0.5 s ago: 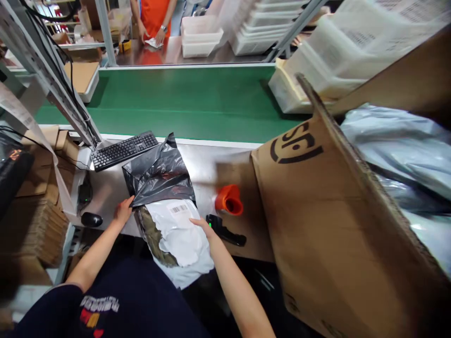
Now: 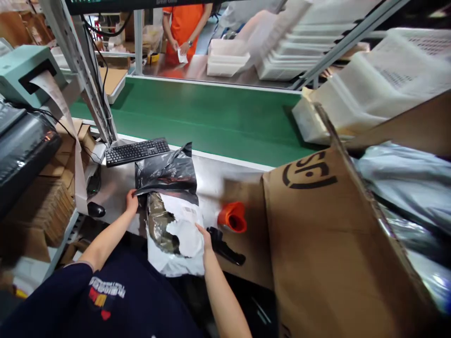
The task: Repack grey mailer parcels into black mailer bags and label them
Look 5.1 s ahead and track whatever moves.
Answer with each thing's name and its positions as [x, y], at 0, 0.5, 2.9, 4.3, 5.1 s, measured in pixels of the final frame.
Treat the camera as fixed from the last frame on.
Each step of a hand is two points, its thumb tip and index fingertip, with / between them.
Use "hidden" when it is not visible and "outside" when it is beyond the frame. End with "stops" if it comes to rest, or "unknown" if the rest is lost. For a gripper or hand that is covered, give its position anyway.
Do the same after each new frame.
black mailer bag: [166, 176] [165, 178] [186, 191] [181, 196] [181, 196]
left hand: [136, 195]/[138, 190] [148, 202]/[149, 199] [147, 198]/[145, 198] [133, 220]/[128, 221] [128, 203]/[134, 195]
right hand: [193, 223]/[192, 227] [188, 216]/[198, 213] [214, 234]/[213, 230] unknown

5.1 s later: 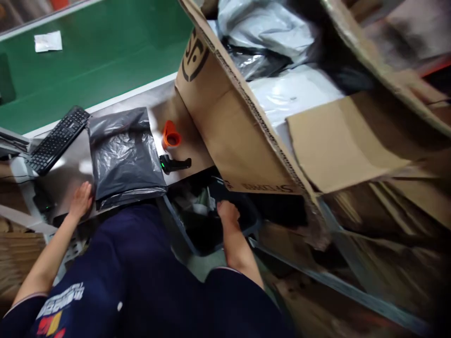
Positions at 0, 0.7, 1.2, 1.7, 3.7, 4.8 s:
black mailer bag: [125, 157] [126, 161] [124, 156] [123, 157] [117, 146] [120, 157]
white shipping label: hidden hidden hidden hidden outside [123, 147]
left hand: [91, 197]/[91, 185] [99, 204]/[110, 192] [93, 176]/[98, 183] [93, 173]/[93, 170] [4, 134]/[6, 136] [118, 178]/[119, 174]
right hand: [215, 202]/[213, 202] [164, 190]/[151, 186] [159, 161]/[159, 170] [152, 163]/[156, 159] [111, 158]/[109, 159] [124, 146]/[130, 136]

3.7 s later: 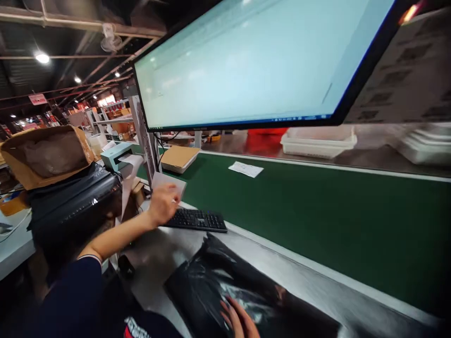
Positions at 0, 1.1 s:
black mailer bag: [243, 296] [229, 306]
white shipping label: [169, 186] [241, 296]
left hand: [178, 200]/[177, 200] [202, 314]/[208, 313]
right hand: [224, 296]/[217, 288] [244, 298]/[268, 303]

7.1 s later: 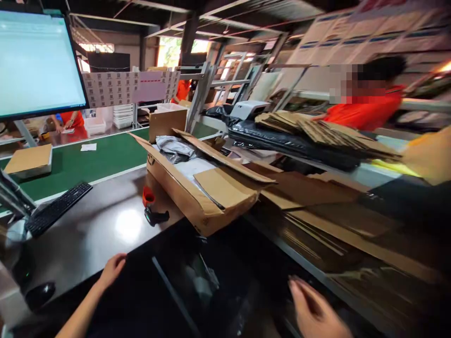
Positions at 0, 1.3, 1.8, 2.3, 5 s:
crumpled grey mailer parcel: [175, 147] [183, 111] [138, 168] [103, 212] [116, 183]
left hand: [127, 259]/[129, 258] [115, 190]/[115, 191] unknown

